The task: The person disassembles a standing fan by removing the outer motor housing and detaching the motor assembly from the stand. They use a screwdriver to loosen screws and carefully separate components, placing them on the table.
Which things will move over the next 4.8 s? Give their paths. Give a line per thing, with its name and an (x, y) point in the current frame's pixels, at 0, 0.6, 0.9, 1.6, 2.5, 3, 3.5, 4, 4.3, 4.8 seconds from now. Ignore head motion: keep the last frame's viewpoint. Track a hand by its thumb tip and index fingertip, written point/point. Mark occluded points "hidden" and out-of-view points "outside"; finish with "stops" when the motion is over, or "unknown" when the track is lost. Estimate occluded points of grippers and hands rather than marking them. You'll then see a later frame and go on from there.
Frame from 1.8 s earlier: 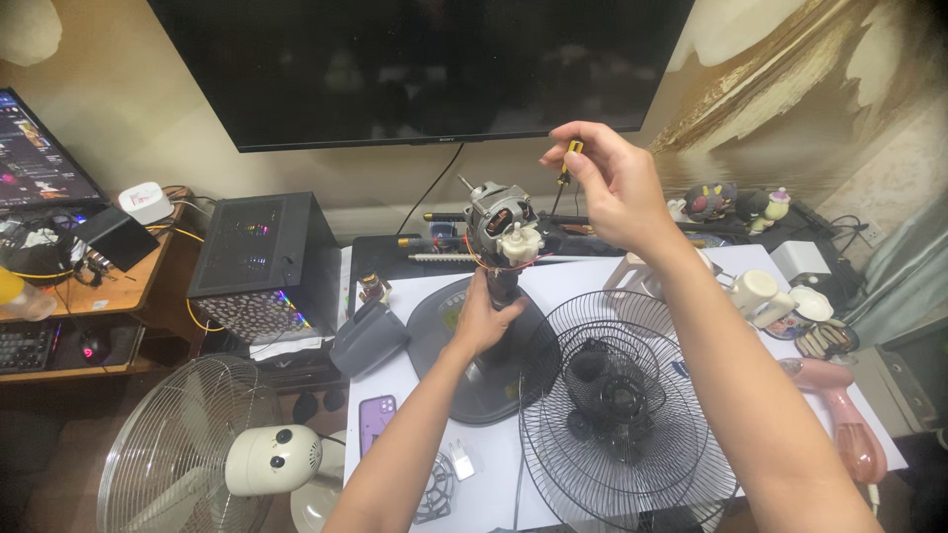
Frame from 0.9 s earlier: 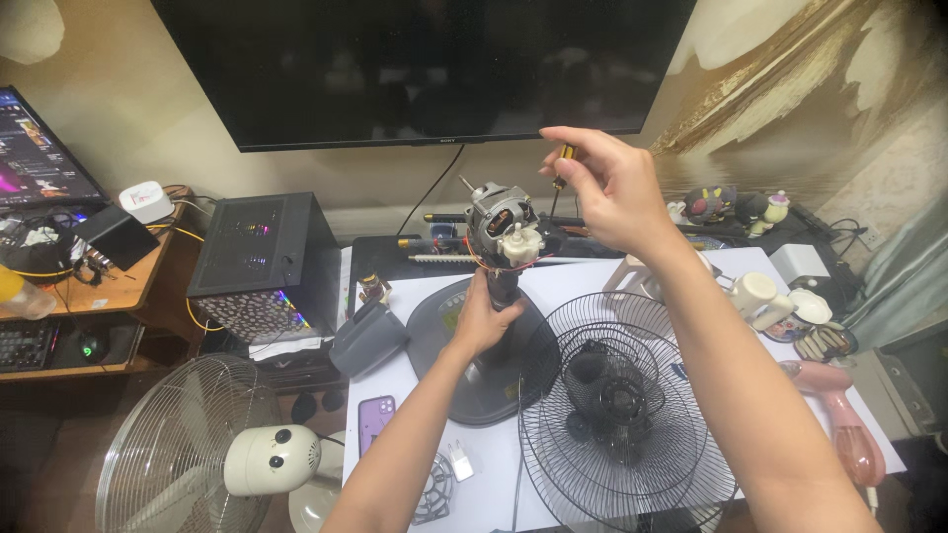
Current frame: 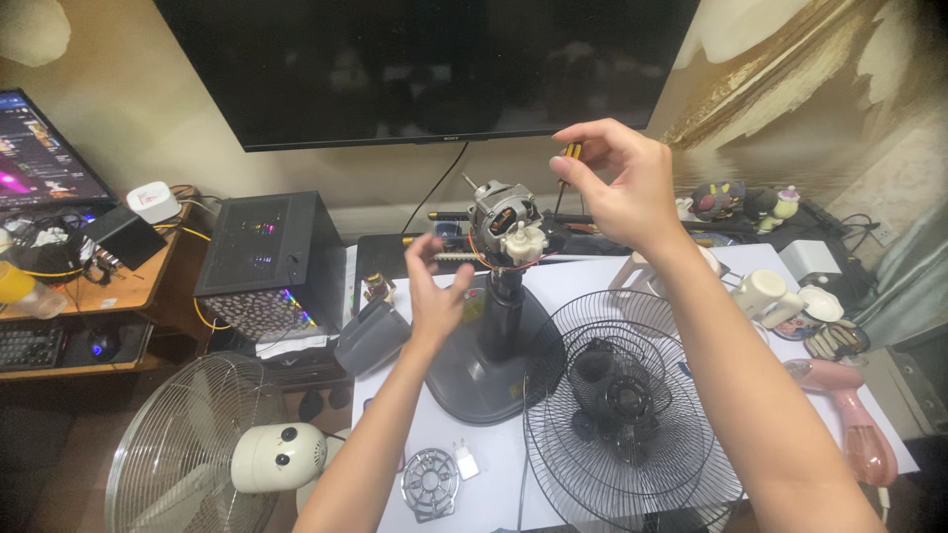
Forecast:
left hand: (474, 266)/(428, 233) (549, 246)/(544, 217) (548, 247)/(543, 231) (549, 244)/(543, 231) (551, 244)/(542, 230) (549, 242)/(540, 231) (548, 241)/(541, 230) (549, 240)/(542, 231) (549, 239)/(541, 229) (547, 241)/(531, 219)
right hand: (559, 162)/(562, 140) (570, 158)/(569, 134) (553, 170)/(568, 141) (576, 159)/(568, 139) (566, 163)/(567, 134) (567, 165)/(572, 139) (558, 169)/(572, 147) (569, 164)/(578, 136) (572, 164)/(578, 135) (581, 163)/(591, 136)

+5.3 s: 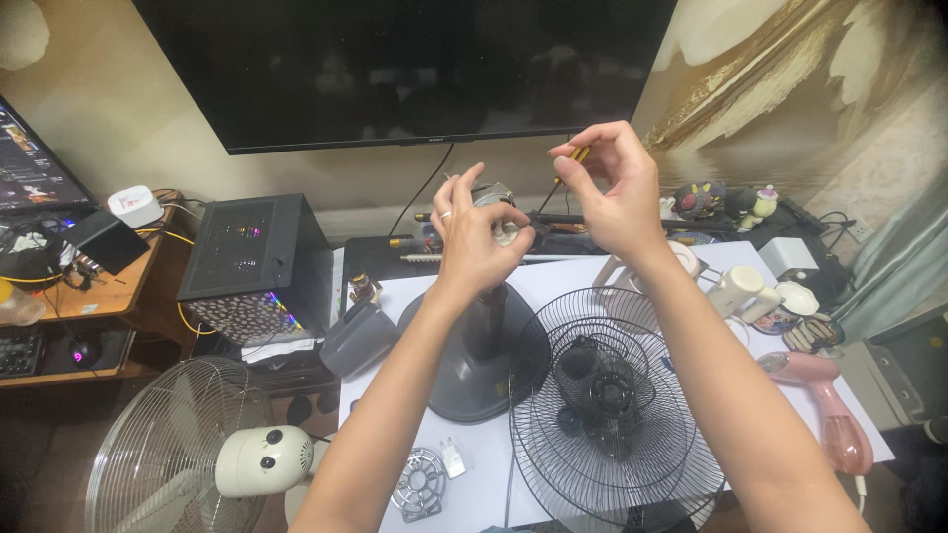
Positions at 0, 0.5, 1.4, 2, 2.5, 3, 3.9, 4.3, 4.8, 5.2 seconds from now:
yellow and black screwdriver: (570, 163) (571, 163) (564, 162) (563, 163) (591, 169) hidden hidden hidden hidden hidden
left hand: (528, 240)/(524, 228) (529, 239)/(524, 228) (531, 238)/(524, 229) (534, 235)/(523, 229) (527, 236)/(526, 225) (535, 234)/(520, 227) (532, 238)/(526, 230) (539, 234)/(524, 231) (535, 226)/(526, 220) (478, 202)/(472, 192)
right hand: (562, 162)/(577, 144) (573, 161)/(572, 137) (566, 163)/(569, 131) (565, 165)/(571, 137) (597, 164)/(597, 140) (541, 211)/(531, 230) (540, 224)/(529, 220) (545, 223)/(532, 221) (546, 223)/(536, 223) (547, 236)/(536, 236)

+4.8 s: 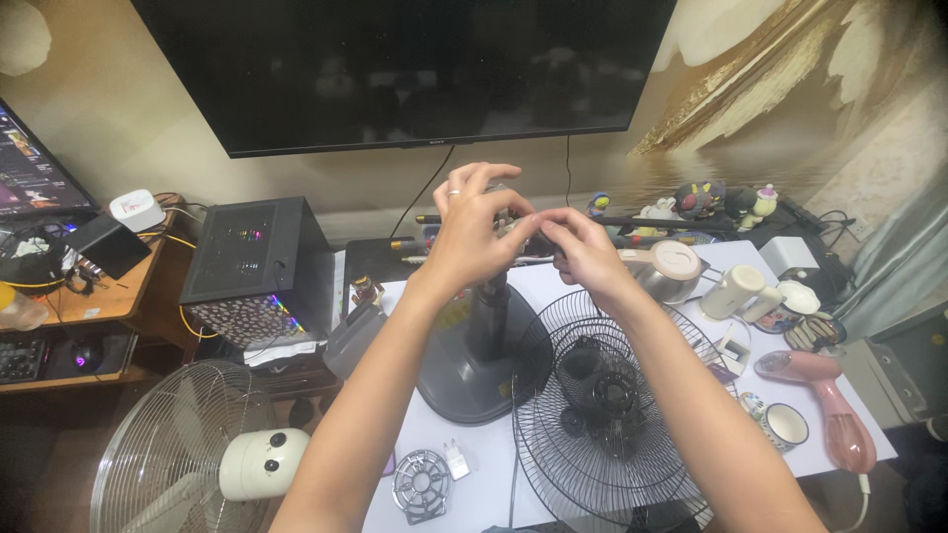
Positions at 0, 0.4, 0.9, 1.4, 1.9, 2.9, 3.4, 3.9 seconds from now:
yellow and black screwdriver: hidden hidden hidden hidden hidden hidden (547, 372) (564, 399)
small black capacitor with wires: hidden (542, 251) (528, 288) (503, 317) (488, 333) (463, 302) (460, 295) (460, 295)
left hand: (535, 227)/(526, 221) (478, 203)/(472, 193) (439, 253)/(442, 243) (447, 274)/(461, 262) (435, 288)/(446, 280) (452, 308)/(459, 303) (409, 322)/(413, 317) (359, 393)/(357, 388)
right hand: (546, 224)/(536, 224) (548, 237)/(537, 237) (534, 279)/(522, 277) (513, 309)/(496, 309) (499, 325)/(484, 325) (503, 332)/(487, 331) (537, 349)/(519, 350) (555, 378)/(537, 379)

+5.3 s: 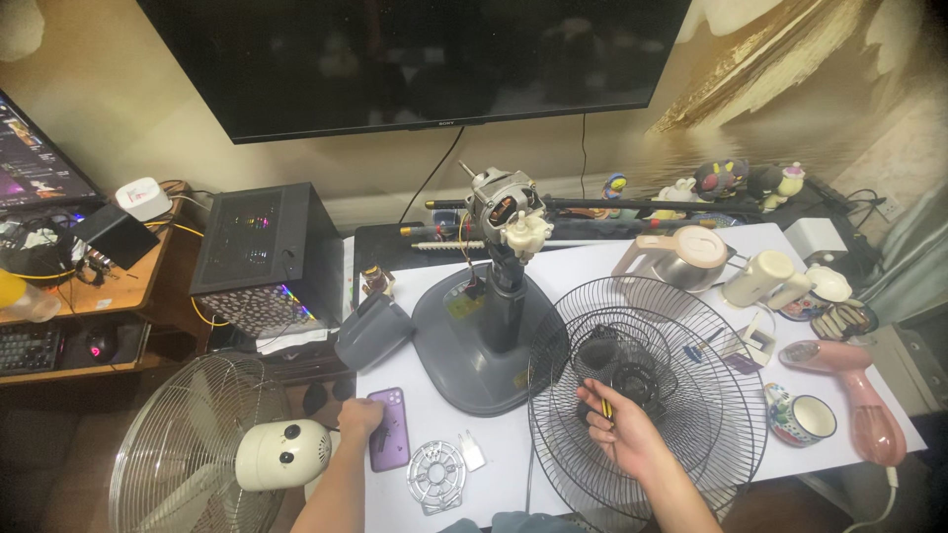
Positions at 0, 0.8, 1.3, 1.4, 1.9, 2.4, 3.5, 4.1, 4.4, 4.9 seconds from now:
yellow and black screwdriver: (603, 404) (611, 407) (618, 410) (618, 411) (618, 412) (620, 413) (622, 411) (623, 428) (639, 436) (640, 437)
left hand: (382, 402)/(373, 401) (474, 288)/(473, 276) (517, 265)/(532, 260) (517, 265)/(528, 259) (518, 264)/(531, 261) (501, 268)/(521, 267) (506, 294)/(487, 283) (528, 321)/(483, 279) (531, 320)/(497, 284) (521, 307)/(492, 275)
right hand: (599, 386)/(585, 385) (611, 381)/(596, 393) (614, 385)/(600, 395) (614, 386)/(601, 395) (612, 386)/(599, 396) (614, 387)/(602, 397) (613, 386)/(604, 397) (588, 425)/(600, 423) (605, 435)/(619, 433) (599, 452)/(621, 434)

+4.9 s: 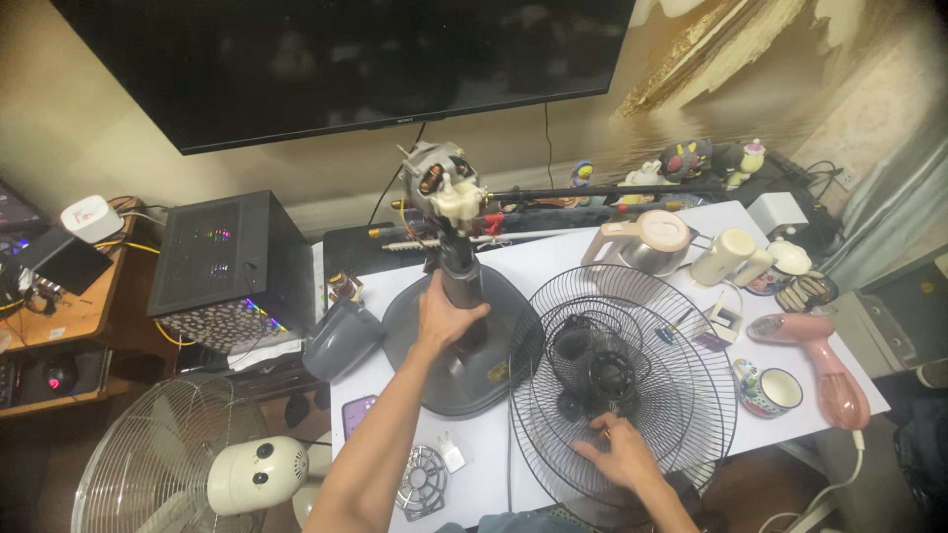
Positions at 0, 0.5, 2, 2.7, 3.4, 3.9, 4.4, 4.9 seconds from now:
yellow and black screwdriver: (604, 434) hidden hidden hidden (555, 418) (555, 418) (617, 412) (659, 409)
grey fan stand with motor: (462, 283) (462, 286) (474, 309) stops
grey plastic motor housing: (342, 341) (342, 341) (342, 341) (338, 345) (339, 361) (484, 385) (554, 382) (623, 368)
left hand: (486, 308)/(455, 277) (487, 309)/(456, 278) (439, 348)/(414, 313) (368, 353)/(327, 334) (315, 347)/(299, 351) (441, 364)/(446, 373) (505, 349)/(509, 369) (493, 342)/(445, 307)
right hand: (575, 447)/(597, 426) (552, 456)/(577, 414) (535, 491)/(567, 420) (538, 460)/(572, 410) (542, 424)/(554, 389) (512, 484)/(530, 385) (561, 440)/(589, 372) (632, 392)/(647, 409)

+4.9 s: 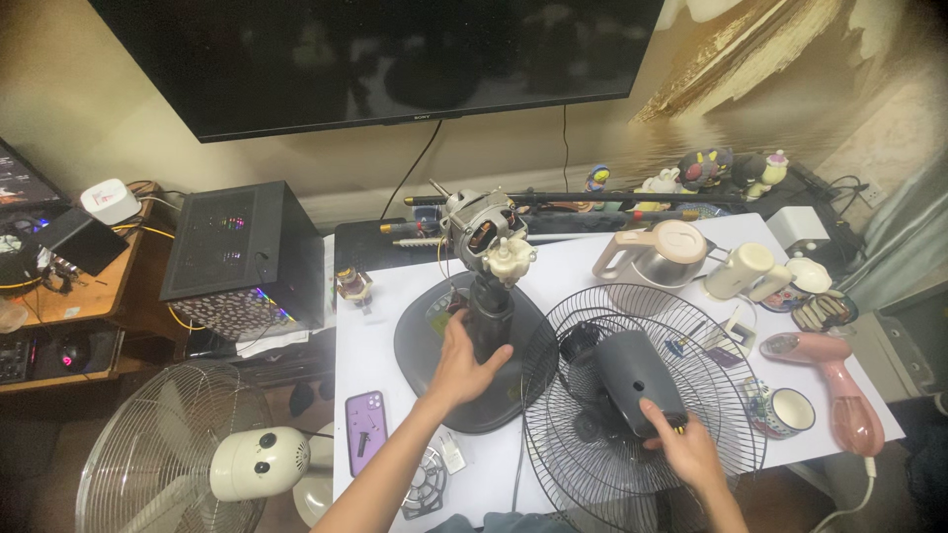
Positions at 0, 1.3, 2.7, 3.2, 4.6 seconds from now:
yellow and black screwdriver: (678, 429) (654, 433) (646, 427) (653, 430) (634, 328)
grey fan stand with motor: (487, 315) (464, 281) (464, 272) (468, 258) (468, 249)
grey plastic motor housing: (638, 382) (632, 367) (643, 365) (645, 367) (665, 376)
left hand: (507, 350)/(459, 310) (487, 291)/(458, 251) (484, 291)/(466, 251) (487, 274)/(470, 240) (488, 263)/(467, 233)
right hand: (645, 407)/(660, 423) (613, 419)/(664, 404) (611, 408)/(650, 409) (619, 409)/(672, 404) (614, 315)/(611, 307)

